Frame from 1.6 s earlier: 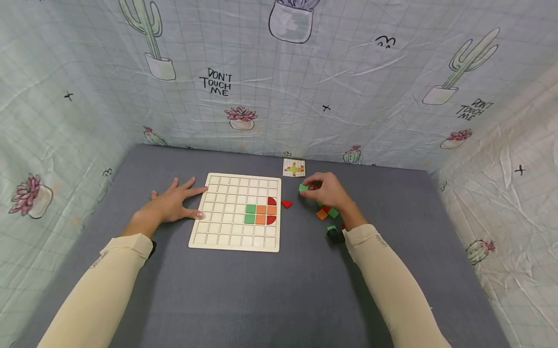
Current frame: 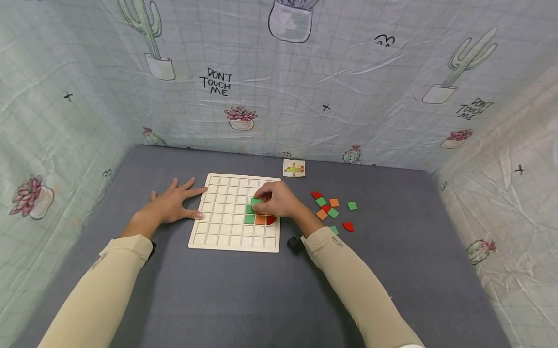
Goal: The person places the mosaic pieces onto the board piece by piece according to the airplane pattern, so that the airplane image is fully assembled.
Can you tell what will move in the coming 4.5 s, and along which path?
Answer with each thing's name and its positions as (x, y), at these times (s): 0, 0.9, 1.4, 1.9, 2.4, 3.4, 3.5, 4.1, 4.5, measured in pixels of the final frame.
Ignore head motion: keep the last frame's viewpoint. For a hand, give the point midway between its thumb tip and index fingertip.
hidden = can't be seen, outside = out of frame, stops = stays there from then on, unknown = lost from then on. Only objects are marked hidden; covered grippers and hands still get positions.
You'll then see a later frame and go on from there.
green square tile: (256, 202) (241, 206) stops
right hand: (251, 205) (236, 209) (236, 210) (236, 211) (247, 202) (346, 196) (352, 198) (352, 206) (352, 208)

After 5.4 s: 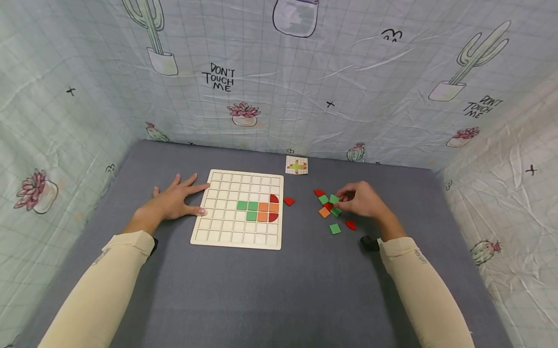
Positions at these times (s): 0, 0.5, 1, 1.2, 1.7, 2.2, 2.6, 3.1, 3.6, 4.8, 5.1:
green square tile: (334, 199) (318, 199) (303, 201) (297, 202) (278, 206) (258, 210) (247, 211) (243, 212) stops
right hand: (334, 203) (317, 204) (302, 205) (296, 205) (278, 209) (257, 214) (246, 215) (241, 215) (239, 216) (324, 217) (334, 224)

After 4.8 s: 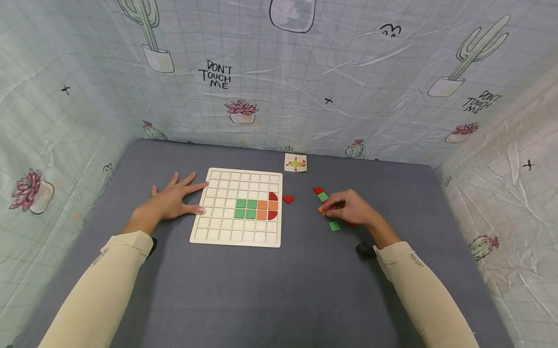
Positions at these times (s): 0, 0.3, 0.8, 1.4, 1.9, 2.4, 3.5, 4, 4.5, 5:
green square tile: (334, 226) (334, 226) (334, 225) (333, 222) (317, 218) (299, 215) (263, 213) (250, 211) (240, 205) (231, 202)
right hand: (323, 215) (333, 222) (332, 229) (331, 226) (315, 221) (296, 219) (259, 217) (246, 213) (236, 208) (228, 205)

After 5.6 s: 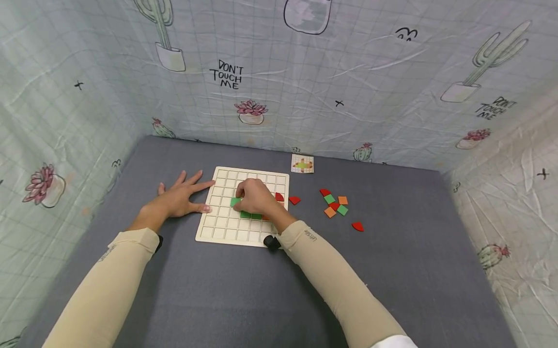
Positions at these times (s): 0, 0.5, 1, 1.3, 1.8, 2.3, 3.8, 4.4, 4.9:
green square tile: (343, 210) (343, 210) (343, 210) (343, 210) (343, 210) (344, 210) (311, 205) (287, 205) (265, 208)
right hand: (233, 205) (233, 204) (238, 198) (265, 188) (330, 194) (343, 211) (312, 210) (288, 209) (266, 212)

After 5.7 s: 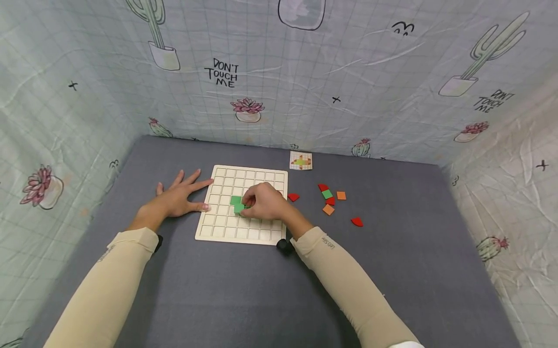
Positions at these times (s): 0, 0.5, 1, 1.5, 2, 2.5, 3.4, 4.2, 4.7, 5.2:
green square tile: (328, 194) (328, 194) (328, 194) (328, 194) (328, 194) (328, 194) (323, 195) (317, 196) (303, 195) (286, 198)
right hand: (240, 211) (236, 212) (235, 213) (233, 213) (253, 197) (323, 187) (323, 196) (317, 198) (303, 198) (284, 201)

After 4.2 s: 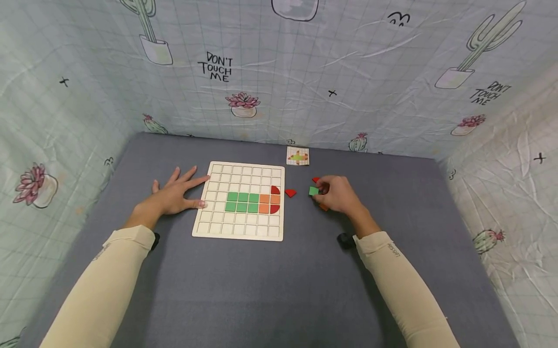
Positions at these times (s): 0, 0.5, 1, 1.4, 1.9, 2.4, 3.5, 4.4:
green square tile: (314, 191) (300, 191) (282, 194) (270, 196) (260, 200) (246, 201) (222, 205) (219, 206)
right hand: (314, 193) (299, 193) (281, 197) (268, 199) (259, 201) (243, 204) (220, 207) (238, 195)

